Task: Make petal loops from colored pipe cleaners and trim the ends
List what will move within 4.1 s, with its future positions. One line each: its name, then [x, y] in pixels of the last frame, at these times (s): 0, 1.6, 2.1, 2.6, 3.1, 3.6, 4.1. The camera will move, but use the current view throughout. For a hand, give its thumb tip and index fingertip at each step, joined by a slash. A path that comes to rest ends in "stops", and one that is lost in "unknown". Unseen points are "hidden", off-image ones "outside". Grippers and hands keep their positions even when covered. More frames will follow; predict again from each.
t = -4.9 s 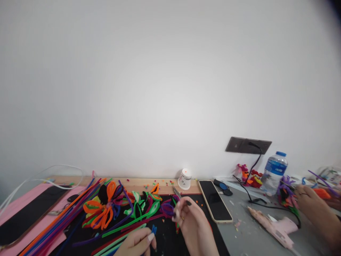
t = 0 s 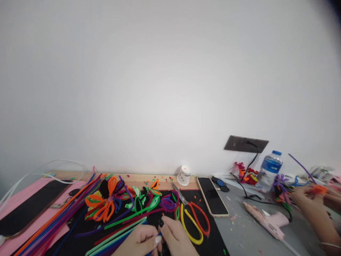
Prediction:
blue pipe cleaner: [160, 240] [160, 230] [161, 223] [154, 222] [146, 233] [142, 233] [140, 228]
right hand: [158, 223]/[165, 239] [161, 218]/[155, 229] [164, 217]/[163, 217] [162, 229]/[157, 236] [153, 235]/[147, 245] [148, 240]/[140, 246] [158, 232]/[151, 231]

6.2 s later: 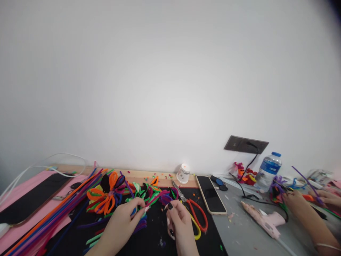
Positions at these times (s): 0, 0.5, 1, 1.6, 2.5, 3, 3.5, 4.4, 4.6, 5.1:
blue pipe cleaner: [134, 212] [142, 232] [141, 233] [143, 233] [143, 235] hidden hidden [130, 210] [133, 213] [133, 215]
magenta pipe cleaner: [150, 205] [159, 225] [156, 226] [156, 228] [156, 231] [156, 232] [160, 230] [151, 211] [152, 206] [150, 212]
left hand: [145, 207]/[144, 213] [156, 230]/[154, 238] [154, 232]/[146, 242] [157, 232]/[151, 242] [154, 232]/[153, 240] unknown
right hand: [170, 204]/[167, 209] [161, 213]/[166, 222] [161, 221]/[165, 230] [160, 225]/[163, 232] [159, 225]/[162, 231] [158, 221]/[162, 231] [162, 216]/[162, 229] [155, 218]/[156, 225] [162, 211]/[160, 219] [164, 216]/[162, 219]

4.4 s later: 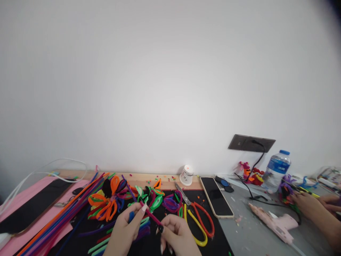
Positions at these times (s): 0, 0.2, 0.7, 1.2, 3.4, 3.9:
blue pipe cleaner: [132, 217] [135, 219] [135, 222] [139, 226] hidden [155, 232]
magenta pipe cleaner: [153, 218] [154, 212] [152, 219] [154, 223] [155, 249] [165, 222]
left hand: [147, 205]/[146, 211] [140, 198]/[149, 202] [137, 198]/[148, 200] [142, 201]/[153, 205] [178, 254]/outside [160, 233]/[166, 231]
right hand: [158, 225]/[160, 232] [166, 217]/[164, 225] [168, 222]/[165, 226] [165, 226]/[163, 230] outside [174, 211]/[174, 220]

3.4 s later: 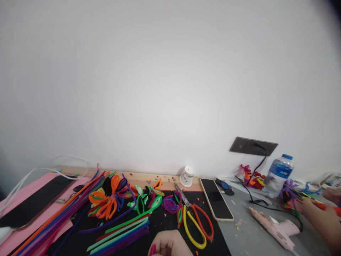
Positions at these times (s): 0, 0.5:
magenta pipe cleaner: [153, 250] [164, 223]
left hand: [176, 255]/outside [159, 233]/[165, 231]
right hand: outside [173, 212]/[173, 220]

